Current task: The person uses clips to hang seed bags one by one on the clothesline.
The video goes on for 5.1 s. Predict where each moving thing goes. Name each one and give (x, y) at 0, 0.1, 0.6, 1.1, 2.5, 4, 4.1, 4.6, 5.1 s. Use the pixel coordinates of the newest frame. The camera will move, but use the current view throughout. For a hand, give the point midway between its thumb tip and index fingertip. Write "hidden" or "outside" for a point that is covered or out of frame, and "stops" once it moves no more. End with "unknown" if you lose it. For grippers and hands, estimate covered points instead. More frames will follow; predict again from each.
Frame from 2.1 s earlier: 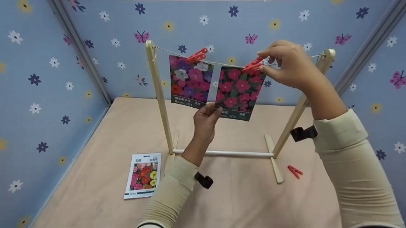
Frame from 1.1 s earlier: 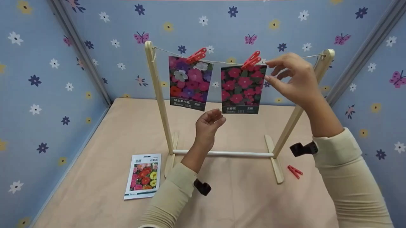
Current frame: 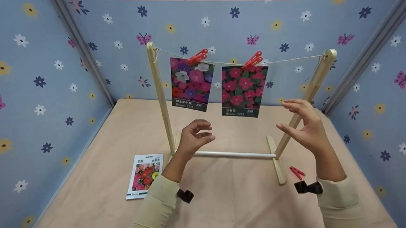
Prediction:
left hand: (208, 129) (207, 129) (194, 134) (175, 141) (133, 158) (133, 172) (132, 171) (134, 171) (129, 172)
right hand: (276, 113) (278, 116) (288, 129) (295, 141) (306, 166) (296, 173) stops

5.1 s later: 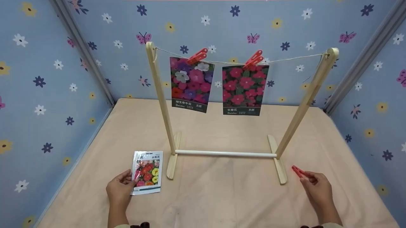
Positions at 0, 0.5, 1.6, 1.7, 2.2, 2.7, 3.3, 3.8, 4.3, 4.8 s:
white seed packet with colorful flowers: (147, 173) (148, 172) (144, 171) (145, 170) (160, 167) (182, 165) (208, 164) (226, 157) (239, 146) (251, 135)
red plastic clip: (299, 172) (299, 172) (305, 168) (304, 167) (307, 164) (312, 162) (307, 159) (300, 156) (302, 147) (308, 136)
left hand: (130, 172) (132, 173) (126, 168) (127, 169) (142, 166) (162, 164) (187, 162) (203, 154) (215, 143) (225, 133)
right hand: (298, 172) (299, 172) (304, 168) (303, 167) (305, 163) (311, 161) (307, 158) (301, 155) (304, 146) (311, 135)

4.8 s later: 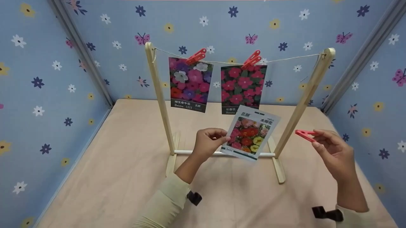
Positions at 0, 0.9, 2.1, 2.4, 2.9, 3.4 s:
white seed packet with colorful flowers: (249, 134) (269, 108) (286, 90) stops
red plastic clip: (306, 135) (317, 95) (310, 56) (305, 54) (302, 59) (301, 59)
left hand: (224, 132) (243, 112) (258, 99) stops
right hand: (309, 134) (322, 94) (320, 47) (314, 45) (308, 50) (305, 53)

